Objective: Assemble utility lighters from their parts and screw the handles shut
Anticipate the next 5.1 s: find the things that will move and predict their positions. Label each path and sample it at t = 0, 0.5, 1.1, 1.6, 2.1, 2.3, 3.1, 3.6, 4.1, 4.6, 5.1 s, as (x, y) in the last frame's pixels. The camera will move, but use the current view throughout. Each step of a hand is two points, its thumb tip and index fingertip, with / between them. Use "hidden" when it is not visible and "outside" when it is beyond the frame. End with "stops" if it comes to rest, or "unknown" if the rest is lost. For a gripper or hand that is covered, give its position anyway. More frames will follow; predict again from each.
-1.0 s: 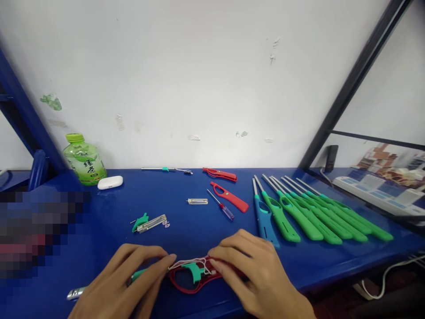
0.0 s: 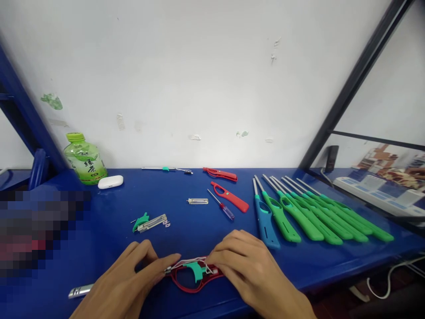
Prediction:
clear plastic fuel tank: (198, 201) (198, 201) (198, 201) (196, 202) (203, 212) (209, 220) (203, 233) (199, 243) (194, 254) (216, 226) (218, 261)
small white valve lever: (167, 224) (167, 224) (167, 224) (167, 224) (168, 225) (171, 227) (186, 235) (188, 243) (189, 254) (210, 228) (211, 270)
left hand: (150, 272)/(179, 256) (149, 272)/(183, 258) (160, 271)/(179, 258) (132, 221)/(136, 220) (159, 223)/(169, 226) (158, 220)/(166, 228) (180, 233)/(186, 234) (184, 238)/(188, 241) unknown
right hand: (214, 260)/(204, 263) (217, 255)/(205, 254) (221, 239)/(207, 236) (199, 203)/(198, 198) (214, 208)/(209, 212) (219, 217)/(214, 222) (206, 237)/(200, 238) (207, 241)/(197, 245) (216, 243)/(188, 240) (218, 239)/(209, 232) (218, 252)/(204, 264)

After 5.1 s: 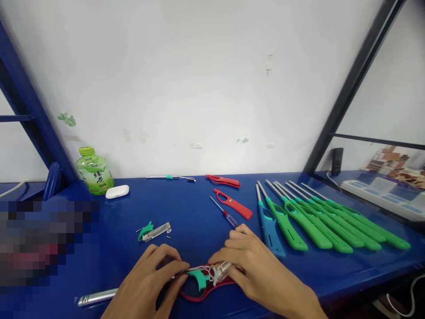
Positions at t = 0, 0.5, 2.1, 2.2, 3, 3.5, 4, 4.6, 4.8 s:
open red lighter body with green trigger and metal tube: (199, 279) (199, 279) (203, 289) stops
clear plastic fuel tank: (222, 270) (225, 272) (223, 279) (223, 281) (222, 260) (223, 260) (222, 261) (222, 264) (222, 265)
small white valve lever: (215, 280) (217, 283) (213, 294) (213, 297) (212, 263) (213, 263) stops
left hand: (180, 270)/(189, 266) (182, 271)/(192, 277) (192, 271)/(202, 260) (192, 266)/(204, 259) (193, 269)/(206, 264) (192, 270)/(207, 264) (194, 268)/(207, 263) (191, 277)/(205, 270) (193, 277)/(205, 271)
right hand: (222, 261)/(208, 273) (223, 262)/(206, 268) (222, 261)/(207, 266) (224, 263)/(206, 268) (224, 255)/(221, 266) (224, 257)/(220, 266) (224, 258)/(220, 268) (222, 262)/(219, 270) (222, 264)/(219, 272)

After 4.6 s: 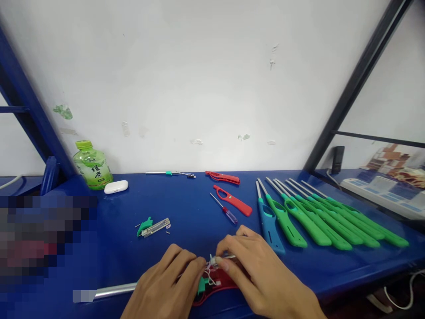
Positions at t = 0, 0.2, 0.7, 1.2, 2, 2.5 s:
clear plastic fuel tank: (222, 260) (222, 261) (220, 262) (223, 257) (215, 264) (215, 265)
left hand: (191, 272)/(204, 266) (192, 272)/(205, 266) (190, 272)/(205, 264) (191, 264)/(203, 261) (190, 270)/(202, 269) (193, 268)/(205, 268)

